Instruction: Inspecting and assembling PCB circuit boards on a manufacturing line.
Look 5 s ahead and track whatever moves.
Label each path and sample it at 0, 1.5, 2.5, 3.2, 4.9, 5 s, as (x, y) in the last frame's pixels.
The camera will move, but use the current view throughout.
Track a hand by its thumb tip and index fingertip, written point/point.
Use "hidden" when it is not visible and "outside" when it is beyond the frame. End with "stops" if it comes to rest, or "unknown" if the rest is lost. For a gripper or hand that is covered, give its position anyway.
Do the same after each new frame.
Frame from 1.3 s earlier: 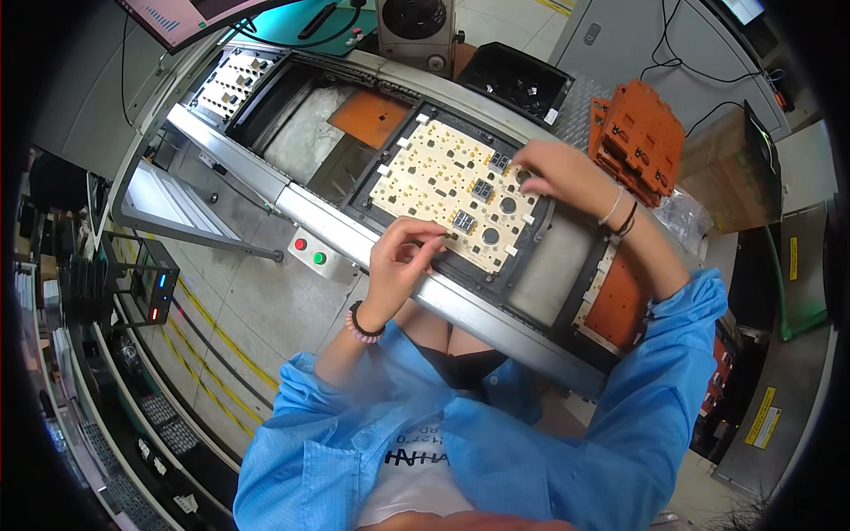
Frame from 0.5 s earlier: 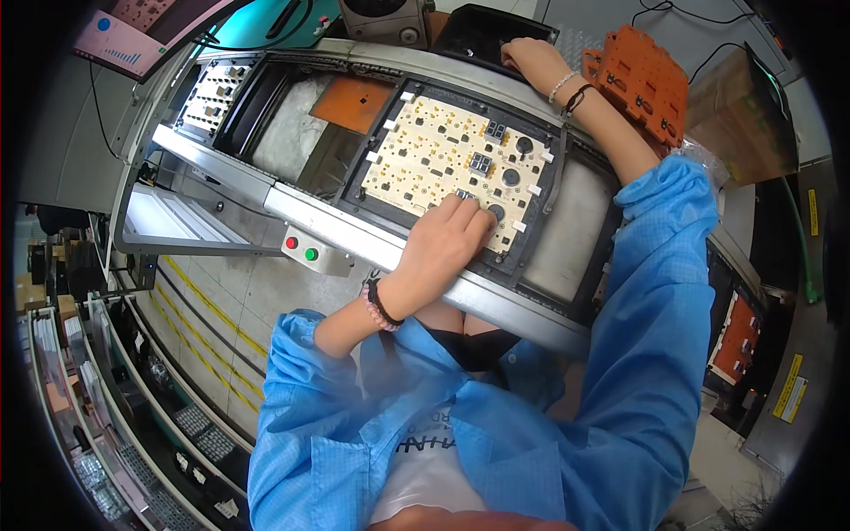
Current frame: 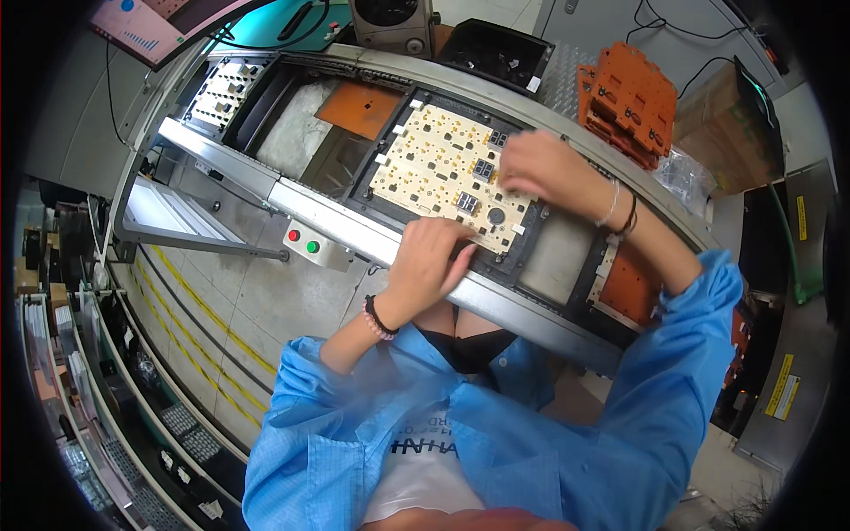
left hand: (471, 251)/(470, 233) (444, 247)/(452, 240) (439, 135)/(420, 120) (420, 192)/(405, 141) (531, 234)/(524, 201) (536, 230)/(525, 209)
right hand: (506, 187)/(512, 177) (524, 197)/(520, 192) (582, 187)/(553, 164) (572, 231)/(541, 198) (551, 165)/(532, 143) (559, 152)/(543, 134)

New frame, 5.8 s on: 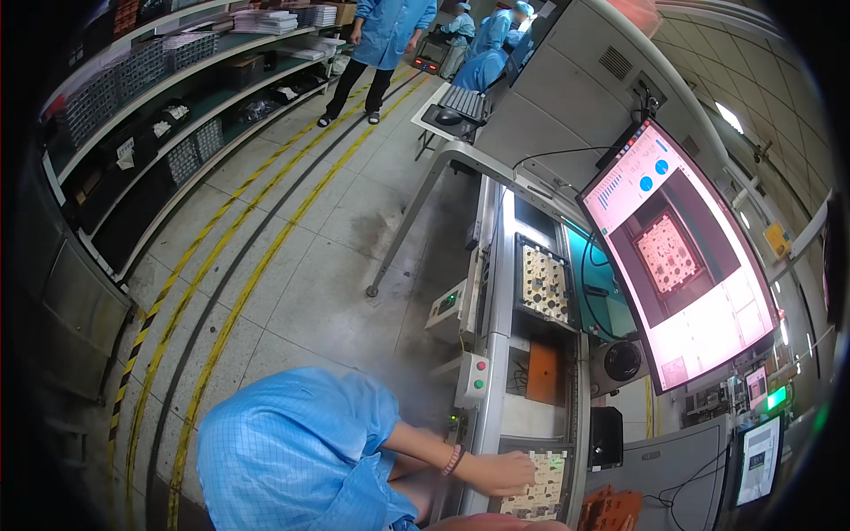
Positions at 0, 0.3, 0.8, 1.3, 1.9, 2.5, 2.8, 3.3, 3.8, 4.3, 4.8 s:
left hand: (520, 493)/(529, 484) (518, 492)/(525, 486) (514, 491)/(520, 488) (513, 490)/(518, 487) (511, 488)/(511, 483) (517, 486)/(519, 485) (524, 479)/(524, 476) (529, 468)/(529, 468) (395, 432)/(391, 434) (377, 444)/(378, 448) (400, 433)/(392, 431)
right hand: (651, 462)/(665, 443) (659, 441)/(670, 420) outside/(637, 517) outside outside/(624, 522) (598, 508)/(618, 505) (605, 506)/(623, 501) (604, 496)/(621, 494) (597, 500)/(622, 495) (589, 503)/(618, 497) (598, 508)/(620, 497)

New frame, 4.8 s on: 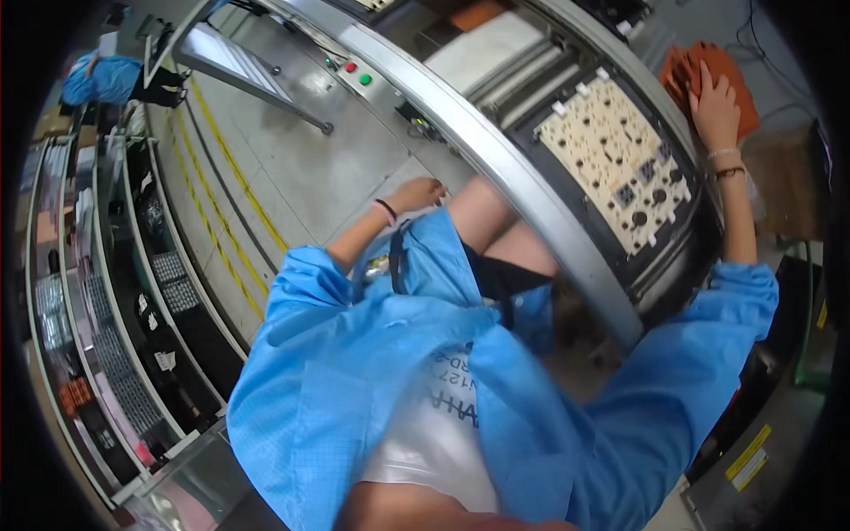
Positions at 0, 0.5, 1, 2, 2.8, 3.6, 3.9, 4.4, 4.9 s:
cream circuit board panel in black carrier: (615, 159) (615, 159) (615, 159) (615, 159) (615, 159) (615, 159) (615, 159) (618, 165) (628, 172)
orange perforated cover plate: (715, 88) (695, 80) (685, 93) (687, 95) (655, 139) (635, 160) (627, 161) (624, 160) (633, 165)
left hand: (445, 191)/(443, 195) (390, 179)/(396, 177) (399, 168)/(413, 164) (484, 196)/(508, 196) (506, 177)/(536, 150) (531, 155)/(550, 136) (528, 171)/(551, 146) (532, 192)/(558, 150) (560, 190)/(581, 153)
right hand: (695, 87)/(702, 59) (710, 132)/(690, 93) (691, 136)/(701, 100) (672, 133)/(689, 89) (629, 189)/(656, 146) (602, 213)/(628, 172) (653, 204)/(674, 170) (650, 214)/(677, 185) (709, 194)/(716, 192)

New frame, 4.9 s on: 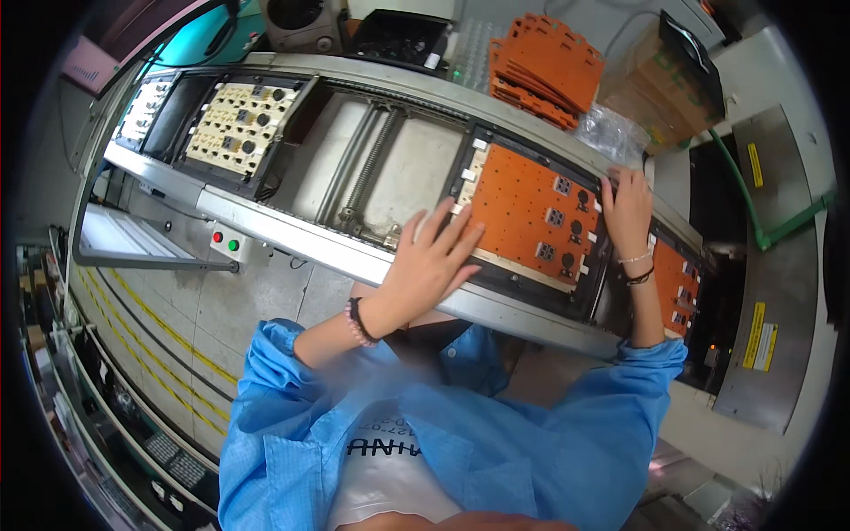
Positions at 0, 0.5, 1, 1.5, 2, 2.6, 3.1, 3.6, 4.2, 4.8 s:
cream circuit board panel in black carrier: (529, 215) (515, 216) (554, 233) (452, 198) stops
orange perforated cover plate: (531, 212) (497, 229) (545, 244) (431, 189) stops
left hand: (474, 269)/(479, 226) (475, 253)/(477, 218) (308, 197)/(300, 184) (298, 198)/(294, 180) (256, 173)/(279, 169) (241, 164)/(256, 156) (243, 159)/(233, 147) (243, 167)/(242, 156) (237, 169)/(237, 158) (272, 179)/(270, 170)
right hand: (611, 178)/(617, 170) (555, 212)/(554, 206) (572, 230)/(577, 227) (382, 45)/(378, 38) (367, 47)/(370, 37) (356, 26)/(356, 23) (250, 153)/(253, 154) (290, 111)/(290, 111) (321, 106)/(317, 101) (315, 77)/(309, 76)

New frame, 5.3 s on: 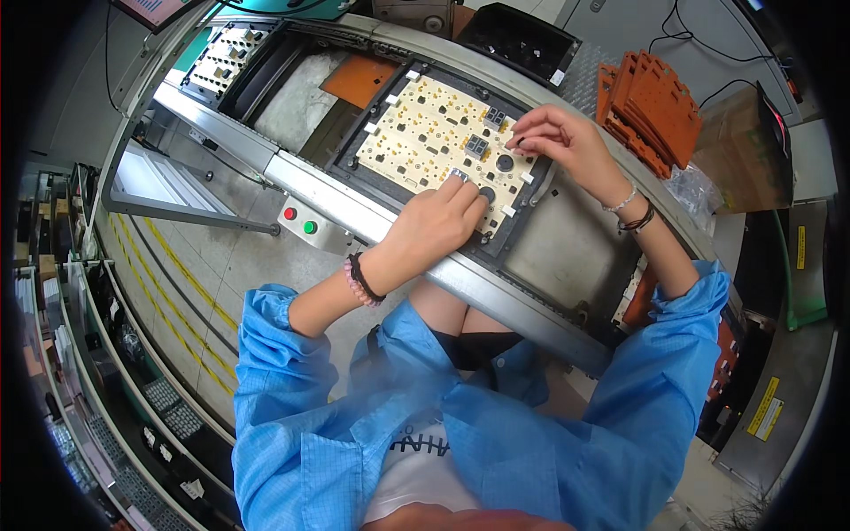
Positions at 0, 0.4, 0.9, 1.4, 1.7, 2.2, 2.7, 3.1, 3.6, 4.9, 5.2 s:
cream circuit board panel in black carrier: (449, 150) (449, 150) (449, 150) (449, 150) (449, 150) (449, 150) (449, 150) (449, 150) (449, 150) (423, 146) (313, 172)
orange perforated cover plate: (659, 104) (659, 104) (659, 104) (659, 104) (659, 104) (659, 104) (633, 84) (622, 76) (580, 110) (491, 156) (479, 151)
left hand: (467, 218)/(478, 202) (470, 216)/(480, 202) (436, 150)/(431, 115) (431, 110)/(419, 74) (404, 142)/(398, 100) (385, 169)/(387, 124) (379, 181)/(381, 122) (357, 182)/(365, 128) (362, 159)/(363, 125) (437, 214)/(444, 165) (445, 212)/(452, 167)
right hand: (526, 137)/(519, 130) (511, 176)/(515, 170) (554, 153)/(545, 132) (572, 171)/(548, 147) (556, 196)/(525, 174) (538, 232)/(516, 210) (658, 95)/(663, 66) (655, 90)/(638, 56) (581, 166)/(580, 98) (587, 142)/(596, 140) (476, 166)/(481, 162)

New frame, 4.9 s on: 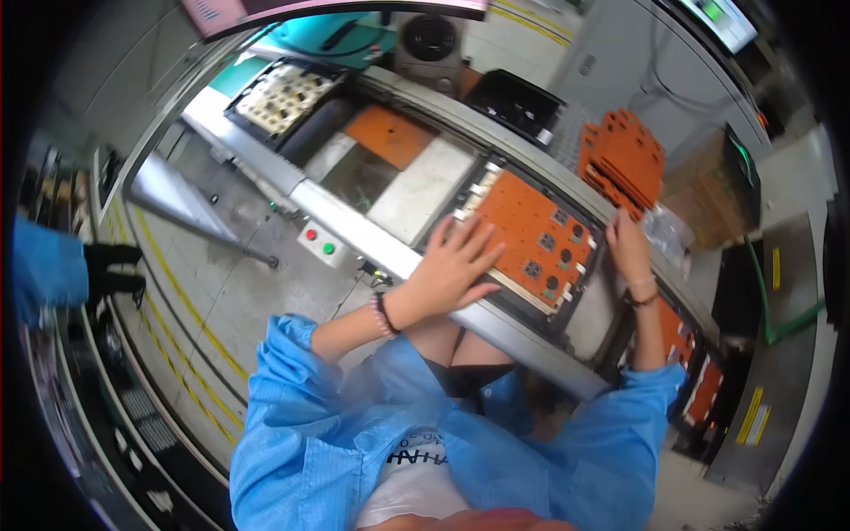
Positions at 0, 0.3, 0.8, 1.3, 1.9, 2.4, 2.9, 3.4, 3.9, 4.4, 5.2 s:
cream circuit board panel in black carrier: (525, 239) (500, 249) (534, 288) (448, 210) stops
cream circuit board panel in black carrier: (284, 98) (284, 98) (277, 100) (283, 99) (224, 98) (223, 88) stops
orange perforated cover plate: (530, 235) (502, 241) (545, 280) (499, 239) stops
left hand: (488, 286)/(499, 243) (492, 283)/(503, 245) (317, 148)/(300, 125) (318, 139)/(303, 129) (343, 202)/(363, 189) (341, 223)/(363, 208) (325, 134)/(358, 138) (321, 138)/(355, 136) (314, 130)/(345, 123) (308, 141)/(332, 136) (329, 176)/(338, 169)
right hand: (606, 225)/(614, 223) (523, 245)/(528, 243) (547, 244)/(559, 250) (531, 132)/(525, 116) (475, 78)/(475, 72) (457, 69)/(464, 66) (340, 87)/(347, 83) (350, 140)/(346, 133) (425, 68)/(424, 77) (424, 108)/(425, 113) (420, 133)/(418, 125)

